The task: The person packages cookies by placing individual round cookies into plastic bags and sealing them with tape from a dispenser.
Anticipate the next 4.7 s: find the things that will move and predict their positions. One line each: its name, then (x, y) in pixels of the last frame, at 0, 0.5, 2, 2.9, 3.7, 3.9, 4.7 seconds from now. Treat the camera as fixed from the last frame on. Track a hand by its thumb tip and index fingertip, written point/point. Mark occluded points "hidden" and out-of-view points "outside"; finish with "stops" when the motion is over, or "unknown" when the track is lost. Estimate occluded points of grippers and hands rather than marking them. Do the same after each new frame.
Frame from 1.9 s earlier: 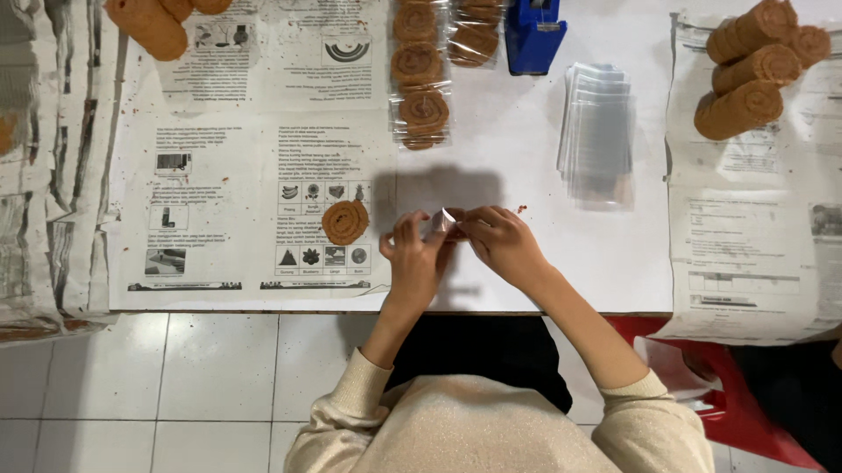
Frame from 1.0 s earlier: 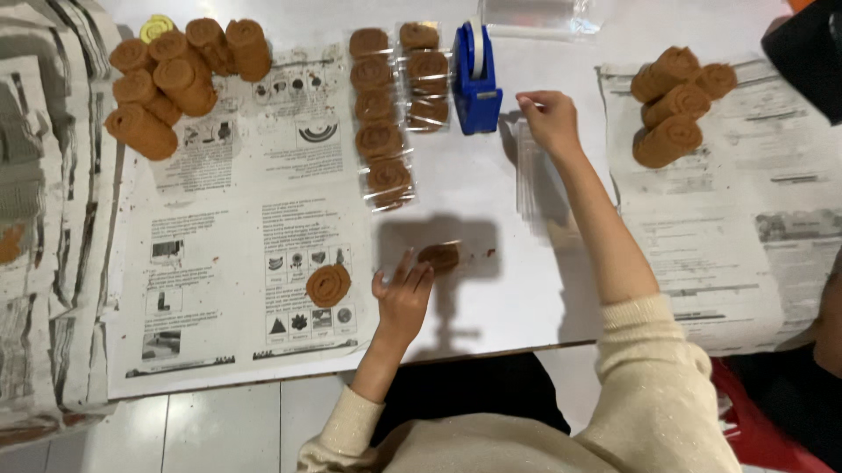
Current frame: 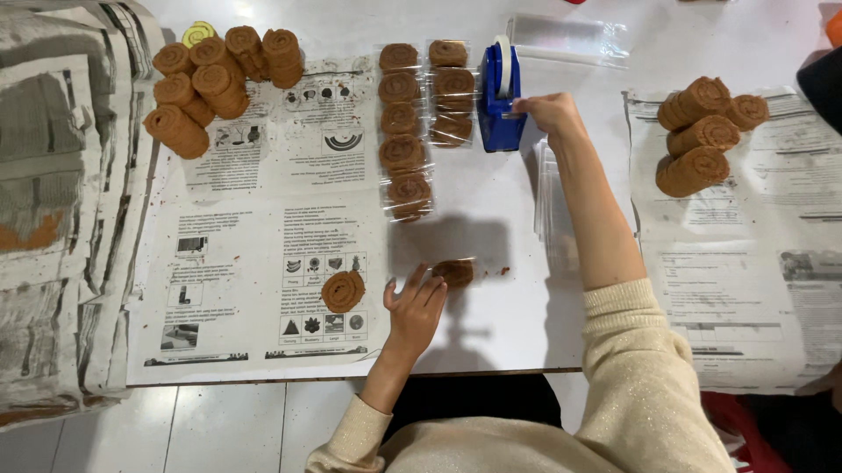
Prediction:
round brown cookie in clear plastic: (453, 273) (451, 274) (451, 273) (449, 260) (446, 126) (446, 125) (456, 128)
left hand: (443, 286)/(446, 286) (441, 286)/(445, 287) (445, 287)/(444, 287) (447, 291)/(434, 269) (432, 291)/(437, 288) (433, 291)/(438, 287) (435, 289)/(446, 289)
right hand: (511, 106)/(524, 106) (515, 127)/(517, 131) (452, 279)/(463, 272) (451, 266)/(448, 264) (453, 134)/(443, 125) (451, 132)/(449, 121) (594, 227)/(602, 236)

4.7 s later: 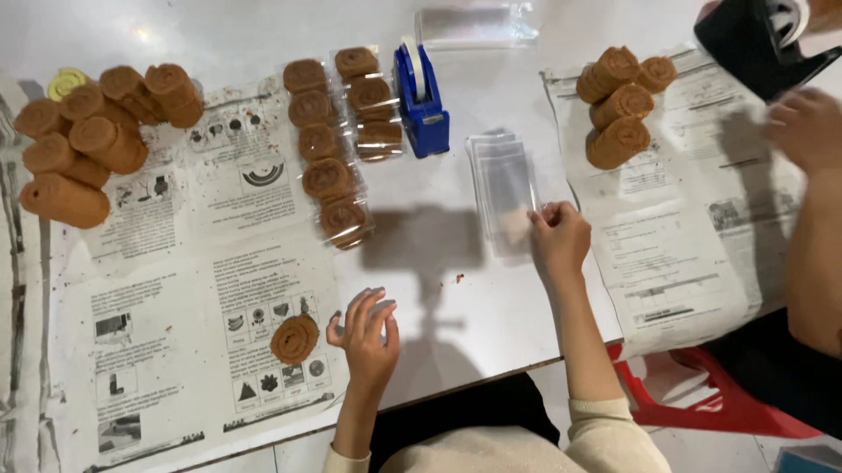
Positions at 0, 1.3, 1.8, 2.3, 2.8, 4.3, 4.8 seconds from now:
round brown spiral cookie: (293, 338) (293, 338) (291, 338) (310, 312) (393, 286) (393, 299) (392, 298)
clear plastic wrapper: (509, 204) (390, 307) (381, 296) (384, 287) (377, 308) (384, 288) (384, 287)
left hand: (386, 312)/(397, 310) (396, 344)/(392, 328) (389, 344)/(387, 345) (393, 342)/(390, 330) (393, 341)/(392, 330) (386, 300)/(371, 295) (393, 326)/(390, 307)
right hand: (533, 214)/(542, 222) (414, 284)/(423, 257) (317, 349)/(271, 330) (326, 336)/(293, 305) (398, 311)/(387, 274) (403, 330)/(392, 311) (406, 276)/(401, 273)

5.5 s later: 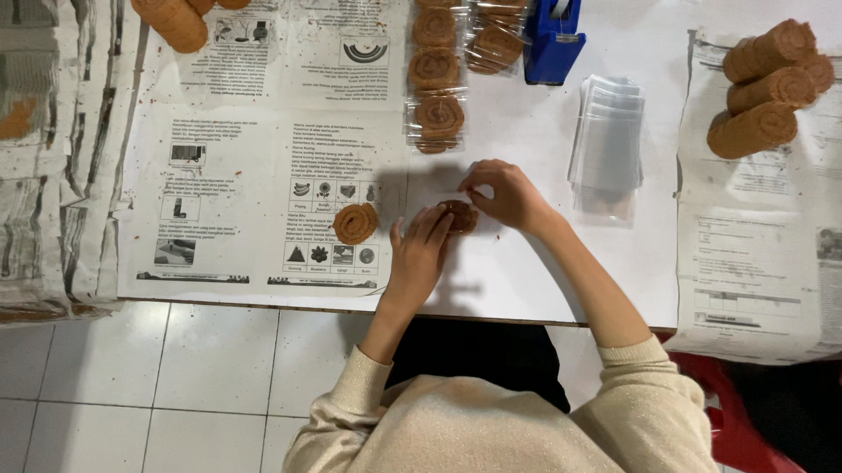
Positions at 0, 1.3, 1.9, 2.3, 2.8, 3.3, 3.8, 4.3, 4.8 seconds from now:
round brown spiral cookie: (457, 217) (475, 202) (484, 203) stops
clear plastic wrapper: (454, 205) (475, 206) (485, 203) (486, 201) stops
left hand: (446, 238)/(452, 215) (455, 222)/(463, 217) (466, 216)/(473, 214) stops
right hand: (467, 194)/(460, 185) (486, 221)/(483, 218) (596, 110)/(598, 105) (566, 24)/(566, 30) (560, 26)/(578, 28) (557, 67)/(560, 64) (497, 206)/(494, 210) (491, 207)/(488, 209) (493, 212)/(495, 209)

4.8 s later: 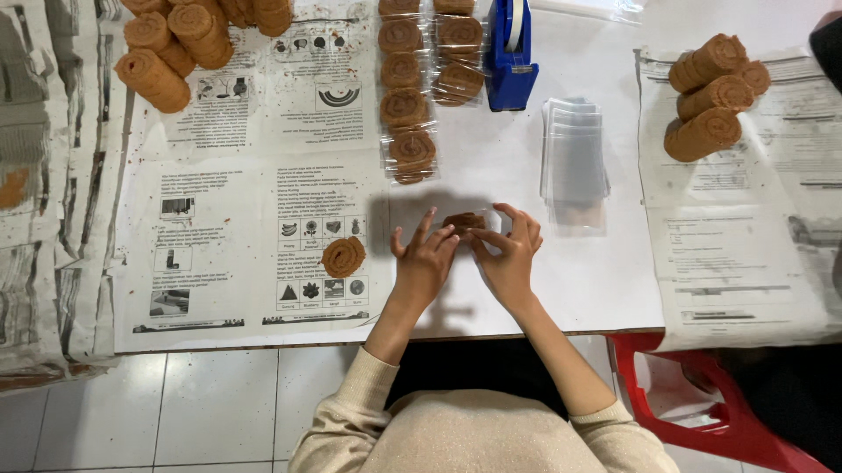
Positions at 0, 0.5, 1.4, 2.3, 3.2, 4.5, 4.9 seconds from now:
round brown spiral cookie: (464, 225) (464, 229) (457, 234) (458, 79) stops
clear plastic wrapper: (466, 223) (464, 229) (457, 234) (458, 79) stops
clear plastic wrapper: hidden hidden hidden hidden (576, 168) (417, 239) (408, 237)
left hand: (453, 244)/(456, 241) (453, 243)/(455, 243) (453, 243)/(454, 238) (446, 247)/(448, 245) (460, 253)/(461, 248) (455, 295)/(449, 276) (445, 307)/(439, 295)
right hand: (471, 236)/(472, 234) (464, 247)/(462, 237) (461, 243)/(461, 235) (461, 79)/(459, 71) (585, 176)/(612, 174) (423, 224)/(431, 220) (364, 267)/(339, 242)

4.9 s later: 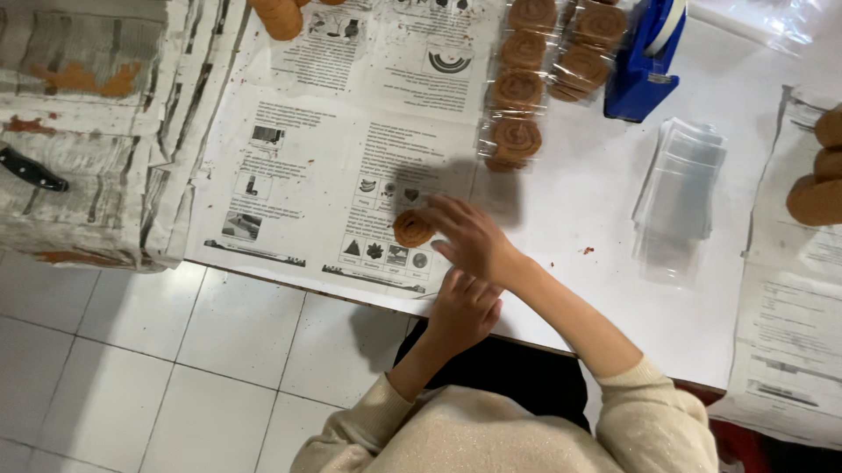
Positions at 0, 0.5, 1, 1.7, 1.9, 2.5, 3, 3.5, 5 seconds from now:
round brown spiral cookie: (413, 227) (472, 212) (497, 232) (498, 236) (508, 243) stops
clear plastic wrapper: (482, 223) (482, 240) (492, 241) (500, 233) (505, 231) (510, 226) (508, 223) (506, 225) (511, 229)
left hand: (500, 304)/(497, 290) (504, 300)/(506, 282) (487, 297)/(485, 275) (494, 253)/(488, 249) (499, 247)/(492, 243) (495, 243)/(480, 217) (497, 245)/(485, 221) (508, 261)/(511, 237) (513, 257)/(515, 227)
right hand: (433, 243)/(419, 212) (471, 235)/(463, 194) (495, 262)/(503, 211) (529, 240)/(529, 237) (528, 236)/(529, 232) (518, 263)/(512, 249) (517, 258)/(510, 246) (530, 233)/(529, 220) (525, 230)/(526, 220)

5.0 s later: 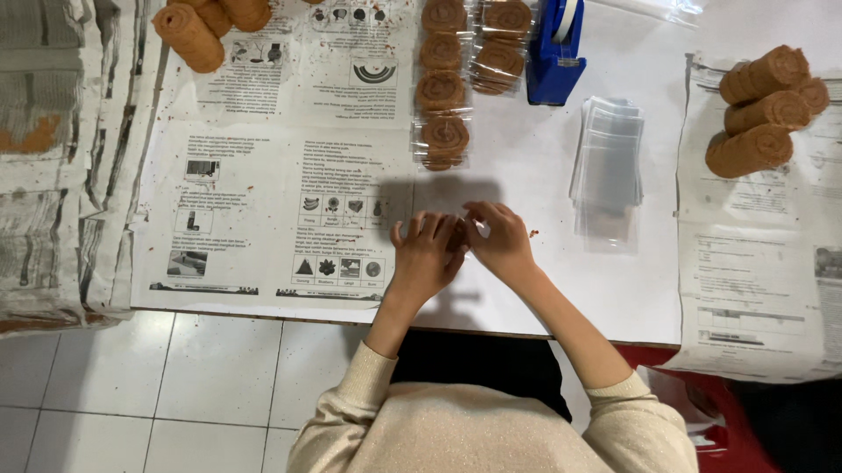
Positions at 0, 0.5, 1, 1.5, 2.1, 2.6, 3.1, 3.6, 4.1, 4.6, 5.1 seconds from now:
left hand: (461, 250)/(456, 221) (459, 237)/(442, 216) (438, 243)/(440, 235) (442, 241)/(449, 228) (452, 253)/(442, 229) (432, 295)/(430, 279) (448, 252)/(441, 241) (444, 229)/(435, 224) (443, 255)/(450, 237) stops
right hand: (467, 222)/(466, 212) (461, 238)/(460, 234) (454, 243)/(454, 244) (460, 243)/(462, 229) (485, 238)/(473, 226) (450, 266)/(454, 225) (471, 250)/(473, 248) (455, 253)/(451, 243) (457, 253)/(450, 245) (469, 207)/(469, 199) (459, 246)/(459, 249)

